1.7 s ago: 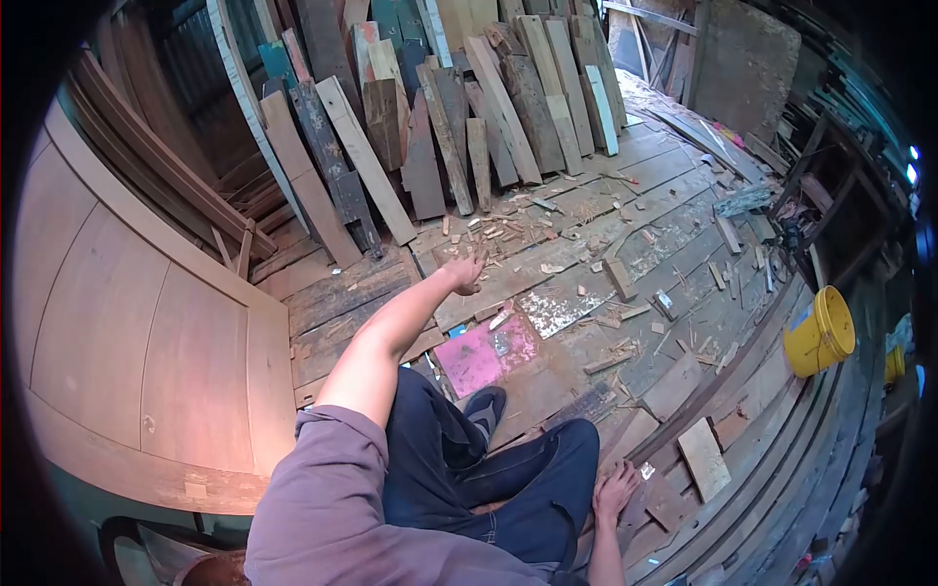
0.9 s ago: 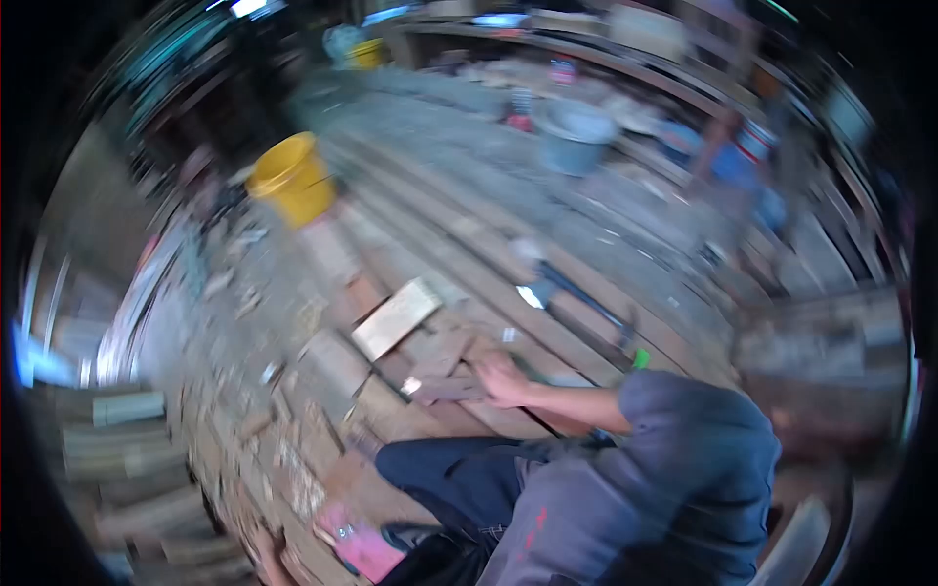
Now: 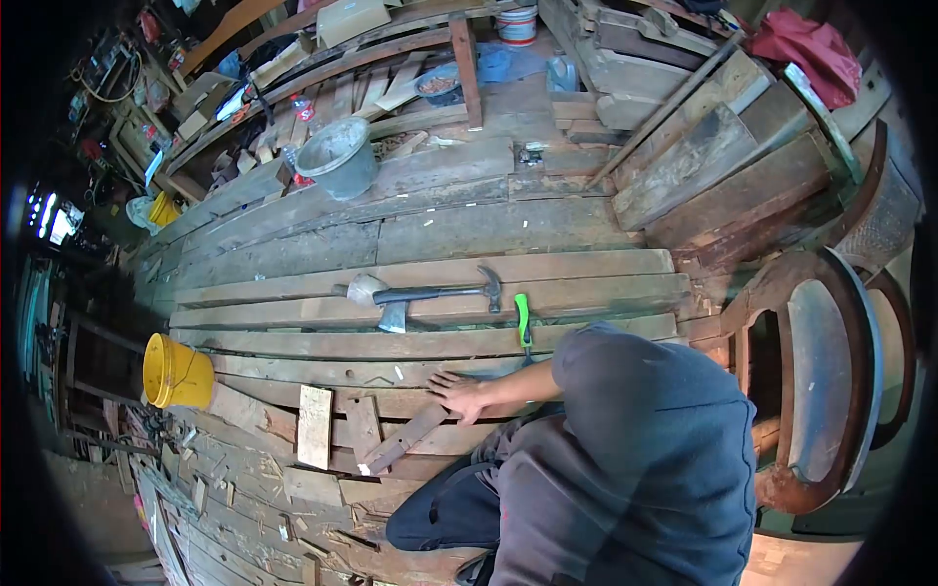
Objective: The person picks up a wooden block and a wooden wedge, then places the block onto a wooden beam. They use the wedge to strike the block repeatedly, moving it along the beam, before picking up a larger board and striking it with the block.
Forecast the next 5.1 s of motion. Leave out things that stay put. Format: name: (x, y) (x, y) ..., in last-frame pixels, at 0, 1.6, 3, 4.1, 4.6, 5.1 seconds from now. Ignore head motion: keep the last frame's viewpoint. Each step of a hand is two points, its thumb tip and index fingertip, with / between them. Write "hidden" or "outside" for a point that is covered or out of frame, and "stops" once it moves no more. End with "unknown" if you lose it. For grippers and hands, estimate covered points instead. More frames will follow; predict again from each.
long thick brown wooden plank: (740, 192) (745, 197) (698, 179) (576, 154) (581, 254) (269, 341)
left hand: (374, 574)/(358, 572) (400, 568)/(384, 564) (393, 575)/(380, 571) outside/(359, 580) (323, 573)/(303, 569) outside
right hand: (464, 424)/(427, 391) (799, 153)/(832, 163) (728, 112)/(775, 126) (563, 188)/(595, 165) outside (123, 248)/(127, 207)

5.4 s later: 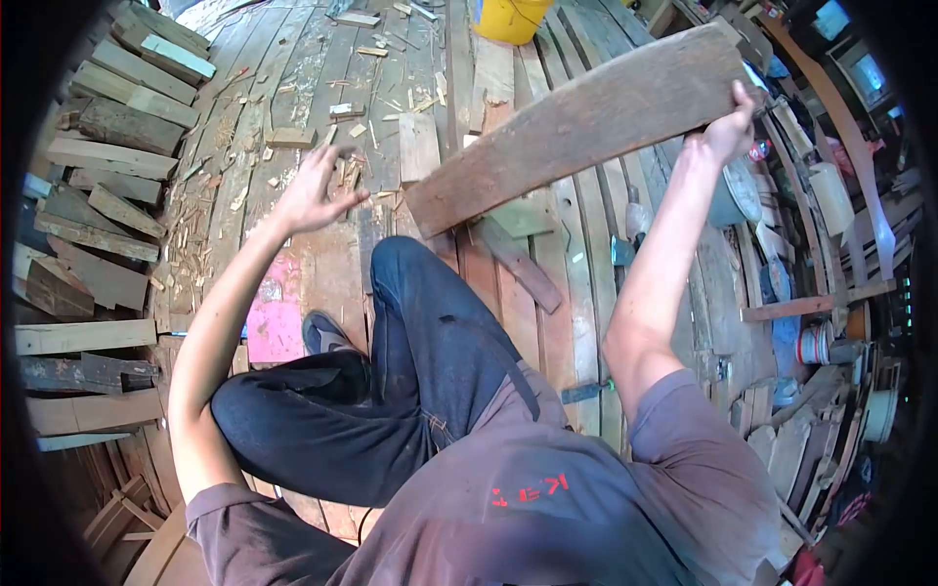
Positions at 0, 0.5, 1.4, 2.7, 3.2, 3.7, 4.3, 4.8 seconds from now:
long thick brown wooden plank: (579, 127) (512, 144) (496, 169) stops
short flat wooden block with a hole: (517, 264) (517, 264) (507, 255) (541, 174) (514, 177) (509, 180) (583, 174) (558, 186)
left hand: (363, 193)/(350, 144) (361, 185)/(351, 145) (409, 225)/(408, 159) (435, 206)/(440, 144) (434, 211)/(437, 143) (362, 221)/(378, 145) (381, 215)/(389, 149) (378, 223)/(388, 152)
right hand: (739, 87)/(736, 85) (643, 76)/(640, 84) (517, 284)/(535, 247) (526, 198)/(540, 170) (513, 212)/(515, 181) (516, 217)/(515, 185) (567, 197)/(585, 175) (538, 214)/(559, 189)

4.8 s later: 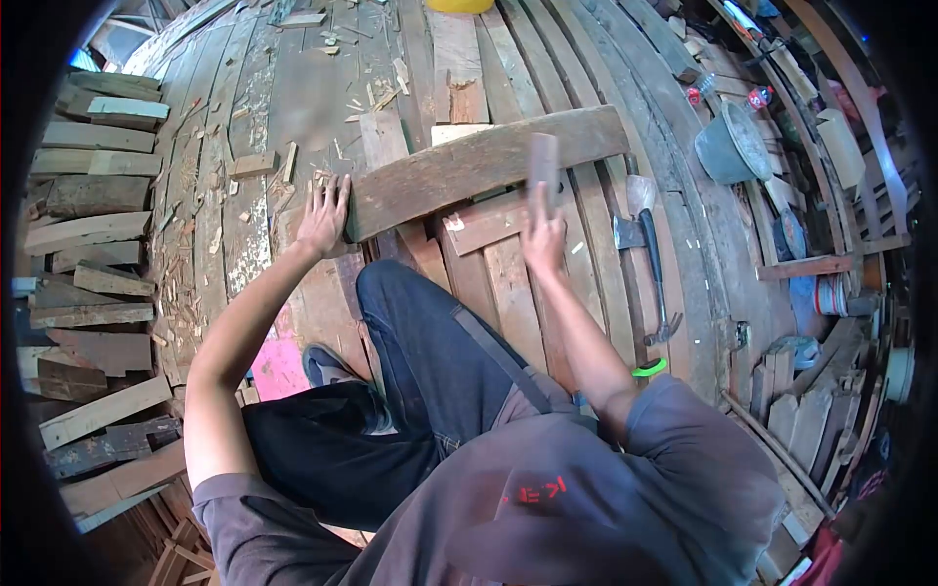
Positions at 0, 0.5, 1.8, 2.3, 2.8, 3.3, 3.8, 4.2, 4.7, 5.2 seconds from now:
long thick brown wooden plank: (472, 166) (463, 170) (440, 180) (467, 170) (474, 168) (469, 169) (471, 167) (464, 167) (475, 161) (479, 165)
short flat wooden block with a hole: (544, 176) (512, 183) (475, 204) (498, 201) (500, 181) (577, 161) (574, 158) (568, 148) (569, 144) (546, 148)
left hand: (351, 253)/(343, 175) (327, 270)/(314, 201) (293, 266)/(257, 214) (332, 240)/(311, 184) (354, 245)/(369, 203) (351, 259)/(357, 211) (349, 248)/(343, 203) (356, 237)/(343, 175) (359, 226)/(353, 167) (369, 225)/(355, 169)
right hand: (525, 213)/(544, 182) (506, 225)/(515, 187) (476, 240)/(481, 204) (501, 232)/(533, 190) (504, 211)/(533, 206) (559, 181)/(585, 185) (556, 170)/(585, 175) (556, 168)/(587, 173) (557, 164)/(585, 169) (535, 161)/(558, 168)

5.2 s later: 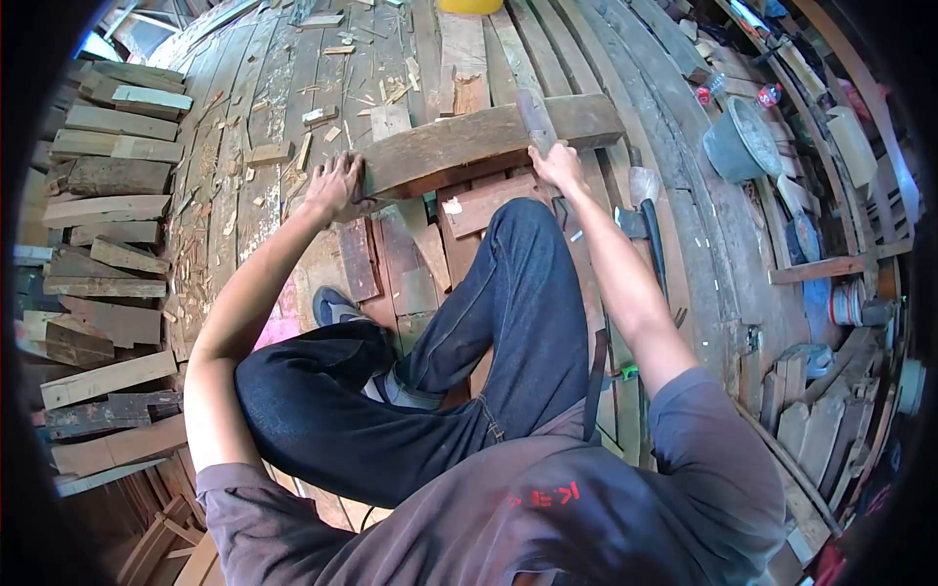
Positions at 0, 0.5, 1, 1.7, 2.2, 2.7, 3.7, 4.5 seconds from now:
long thick brown wooden plank: (472, 146) (495, 162) (474, 162) (465, 169) (465, 169) (465, 169) (453, 133) (436, 141)
short flat wooden block with a hole: (539, 132) (554, 158) (545, 198) (545, 198) (545, 198) (545, 198) (530, 140) (444, 171)
left hand: (368, 203)/(357, 151) (356, 205)/(346, 155) (356, 204)/(352, 172) (298, 221)/(287, 196) (281, 188)/(271, 168) (322, 212)/(311, 172) (366, 204)/(344, 141) (360, 217)/(337, 160)
right hand: (531, 147)/(556, 156) (551, 158)/(580, 150) (511, 267)/(529, 264) (515, 348)/(543, 342) (543, 403)/(566, 397) (579, 176)/(599, 178) (524, 176)/(551, 170) (468, 211)/(486, 172)

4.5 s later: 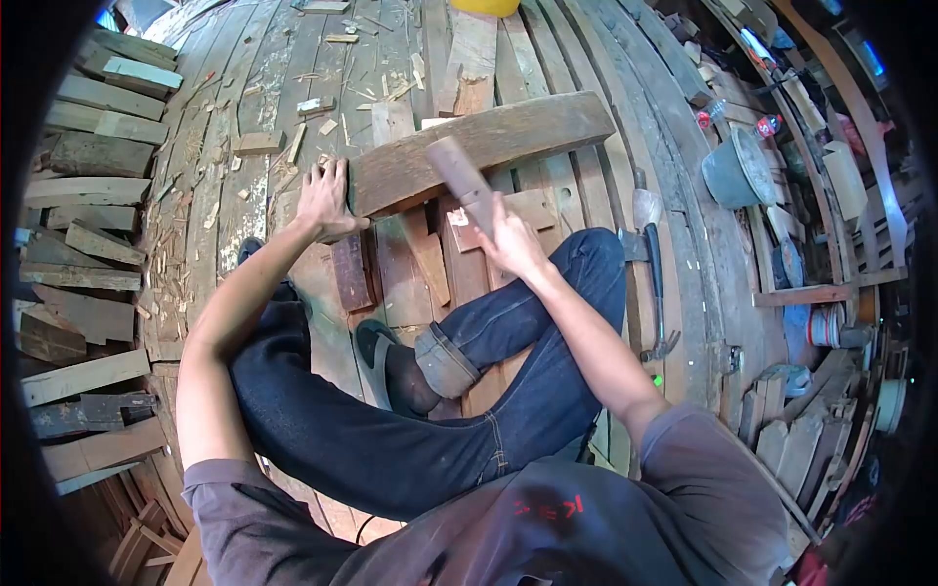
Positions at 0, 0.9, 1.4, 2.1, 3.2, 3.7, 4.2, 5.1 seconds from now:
short flat wooden block with a hole: (465, 183) (555, 151) (488, 171) (498, 185) (532, 157) (468, 187) (440, 204) (496, 146)
left hand: (361, 222)/(339, 158) (360, 229)/(340, 160) (360, 228)/(342, 158) (359, 229)/(340, 161) (357, 227)/(340, 159) (356, 231)/(340, 158) (357, 224)/(343, 158) (358, 196)/(339, 164)
right hand: (480, 226)/(503, 186) (530, 179)/(563, 173) (506, 212)/(525, 183) (498, 235)/(525, 213) (506, 190)/(538, 184) (474, 231)/(505, 208) (466, 244)/(486, 216) (489, 189)/(509, 153)

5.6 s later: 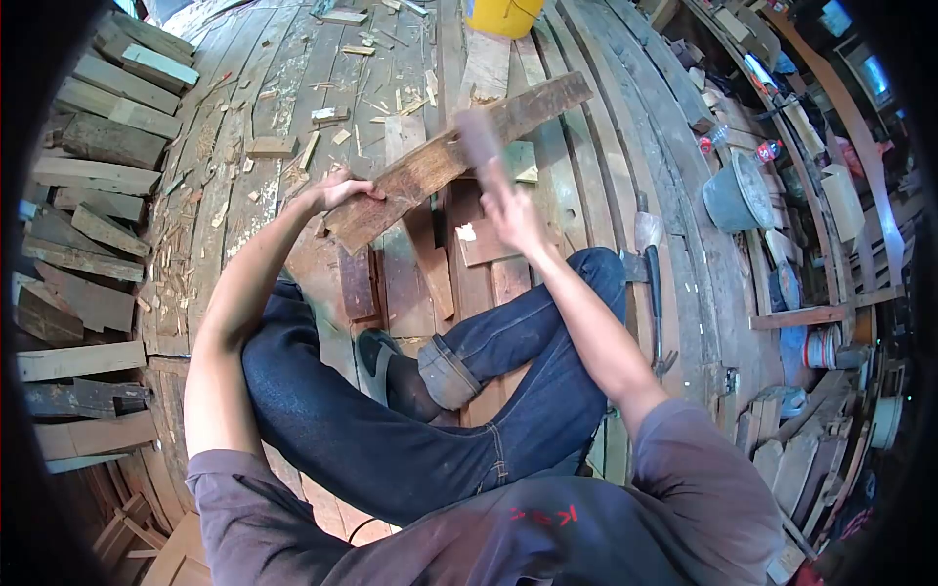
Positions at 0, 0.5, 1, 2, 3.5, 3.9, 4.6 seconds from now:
short flat wooden block with a hole: (485, 155) (491, 147) (470, 151) (486, 157) (471, 163) (496, 153) (528, 148)
right hand: (484, 197)/(497, 157) (489, 183)/(502, 143) (476, 197)/(486, 154) (479, 203)/(499, 161) (478, 206)/(484, 164) (481, 197)/(503, 159) (508, 182)/(538, 150)

